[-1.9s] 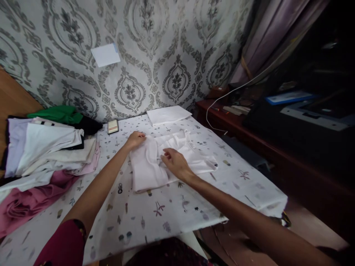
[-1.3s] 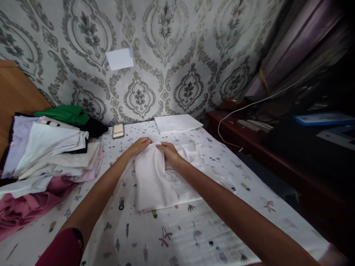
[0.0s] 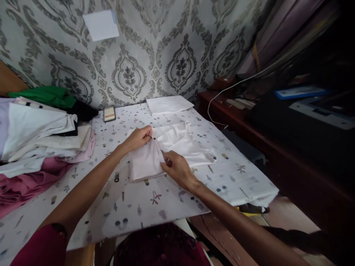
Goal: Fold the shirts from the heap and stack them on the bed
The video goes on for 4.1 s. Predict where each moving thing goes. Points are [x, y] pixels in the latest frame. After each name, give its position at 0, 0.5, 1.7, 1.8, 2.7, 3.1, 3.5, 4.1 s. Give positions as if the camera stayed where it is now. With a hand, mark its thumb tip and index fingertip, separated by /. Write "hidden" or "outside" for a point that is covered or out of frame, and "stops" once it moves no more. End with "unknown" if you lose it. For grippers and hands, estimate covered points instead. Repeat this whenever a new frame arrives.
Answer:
white shirt: [168, 150] [164, 149] [161, 154] [162, 154] stops
left hand: [150, 139]/[153, 138] [141, 169]/[142, 166] [138, 168]/[137, 169] [138, 168]/[137, 169] [138, 169]/[137, 171] [133, 171]/[134, 173] [133, 171]/[134, 175] [129, 183]/[134, 180]
right hand: [163, 164]/[166, 166] [158, 165]/[157, 157] [141, 191]/[135, 181] [134, 193]/[132, 177] [134, 190]/[131, 181] [135, 192]/[129, 185] [135, 195]/[129, 184] [158, 165]/[160, 171]

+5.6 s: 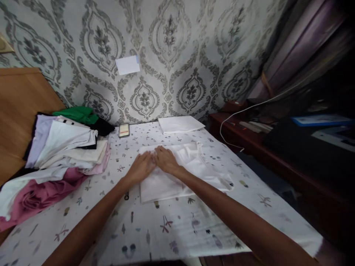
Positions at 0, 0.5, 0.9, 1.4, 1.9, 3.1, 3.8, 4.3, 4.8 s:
white shirt: [177, 174] [178, 169] [181, 169] [205, 170] [207, 175] [202, 166] [200, 169] [204, 167] [189, 163]
left hand: [155, 165]/[153, 155] [143, 152]/[140, 146] [146, 161]/[143, 159] [183, 145]/[176, 139] [206, 149]/[205, 145] [198, 153]/[199, 147] [179, 158]/[172, 154] [198, 178]/[195, 175] [175, 167]/[170, 161]
right hand: [154, 155]/[154, 151] [156, 154]/[156, 148] [146, 163]/[149, 154] [178, 178]/[187, 153] [223, 172]/[218, 166] [192, 185]/[196, 166] [200, 150]/[194, 143] [190, 147]/[185, 144] [200, 147]/[201, 144]

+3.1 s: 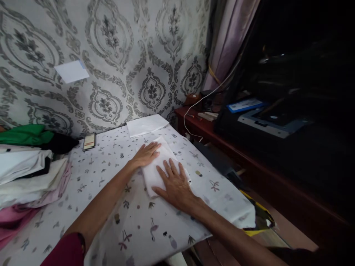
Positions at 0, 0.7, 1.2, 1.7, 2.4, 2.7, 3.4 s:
white shirt: [160, 166] [161, 168] [161, 167] [145, 167] [144, 119] [142, 123] [142, 124]
left hand: [159, 153]/[161, 146] [138, 163]/[134, 159] [152, 181]/[152, 177] [131, 175]/[130, 168] [131, 121]/[129, 119] [132, 124]/[129, 121] [105, 156]/[107, 150]
right hand: [152, 187]/[157, 167] [160, 149]/[156, 143] [154, 148]/[150, 145] [159, 146]/[160, 143] [157, 112]/[156, 109] [153, 117]/[153, 113] [142, 143]/[140, 142]

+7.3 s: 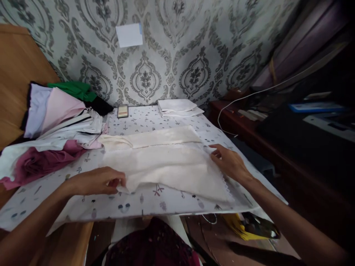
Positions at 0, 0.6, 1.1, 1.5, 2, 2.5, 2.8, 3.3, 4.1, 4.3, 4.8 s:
cream sleeveless shirt: [166, 161] [155, 162] [155, 163] [157, 162] [155, 159] [155, 152] [155, 159] [154, 157] [156, 160] [156, 156] [158, 146]
left hand: [118, 189]/[122, 189] [122, 136]/[130, 127] [129, 140]/[129, 134] [128, 140]/[128, 135] [128, 141]/[128, 134] [134, 196]/[142, 181] [132, 198]/[135, 200] [142, 174]/[145, 161] [135, 199]/[141, 197] [134, 184]/[137, 185] [136, 156]/[135, 159]
right hand: [212, 154]/[208, 147] [175, 136]/[176, 124] [165, 134]/[165, 127] [177, 127]/[177, 125] [166, 128]/[166, 123] [209, 193]/[200, 188] [232, 193]/[221, 193] [173, 173]/[169, 158] [230, 201]/[219, 191] [233, 185]/[223, 178] [204, 145]/[203, 146]

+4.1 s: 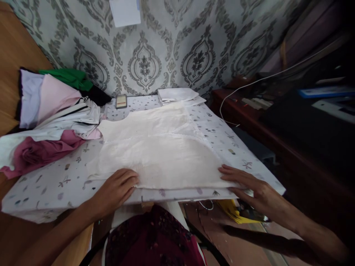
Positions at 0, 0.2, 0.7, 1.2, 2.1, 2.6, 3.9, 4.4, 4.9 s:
cream sleeveless shirt: [155, 149] [155, 145] [158, 136] [159, 137] [153, 137] [156, 140] [158, 142] stops
left hand: [135, 186]/[140, 184] [133, 172]/[136, 173] [135, 145]/[134, 149] [133, 149]/[130, 149] [126, 155]/[125, 142] [132, 113]/[131, 109] [110, 124]/[119, 120] [105, 133]/[109, 135] [133, 123]/[132, 116]
right hand: [229, 188]/[218, 178] [233, 172]/[222, 166] [205, 133]/[204, 135] [201, 134]/[206, 133] [181, 144]/[179, 134] [179, 107]/[173, 103] unknown

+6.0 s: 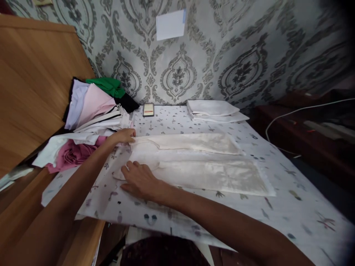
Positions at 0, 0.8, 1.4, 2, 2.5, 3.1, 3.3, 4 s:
cream sleeveless shirt: [189, 160] [201, 159] [210, 161] [207, 160] [198, 163] [195, 162] [196, 161] [202, 163]
left hand: [132, 141]/[134, 138] [146, 120]/[148, 122] [190, 130]/[184, 130] [186, 132]/[176, 134] [179, 133]/[173, 137] [171, 132]/[167, 136] [171, 135]/[170, 132] [189, 182]/[191, 165]
right hand: [120, 186]/[123, 174] [161, 170]/[155, 164] [207, 176]/[209, 172] [203, 178]/[204, 173] [196, 143]/[196, 144] [184, 137]/[184, 138] [184, 138]/[183, 136] [186, 136]/[188, 132]

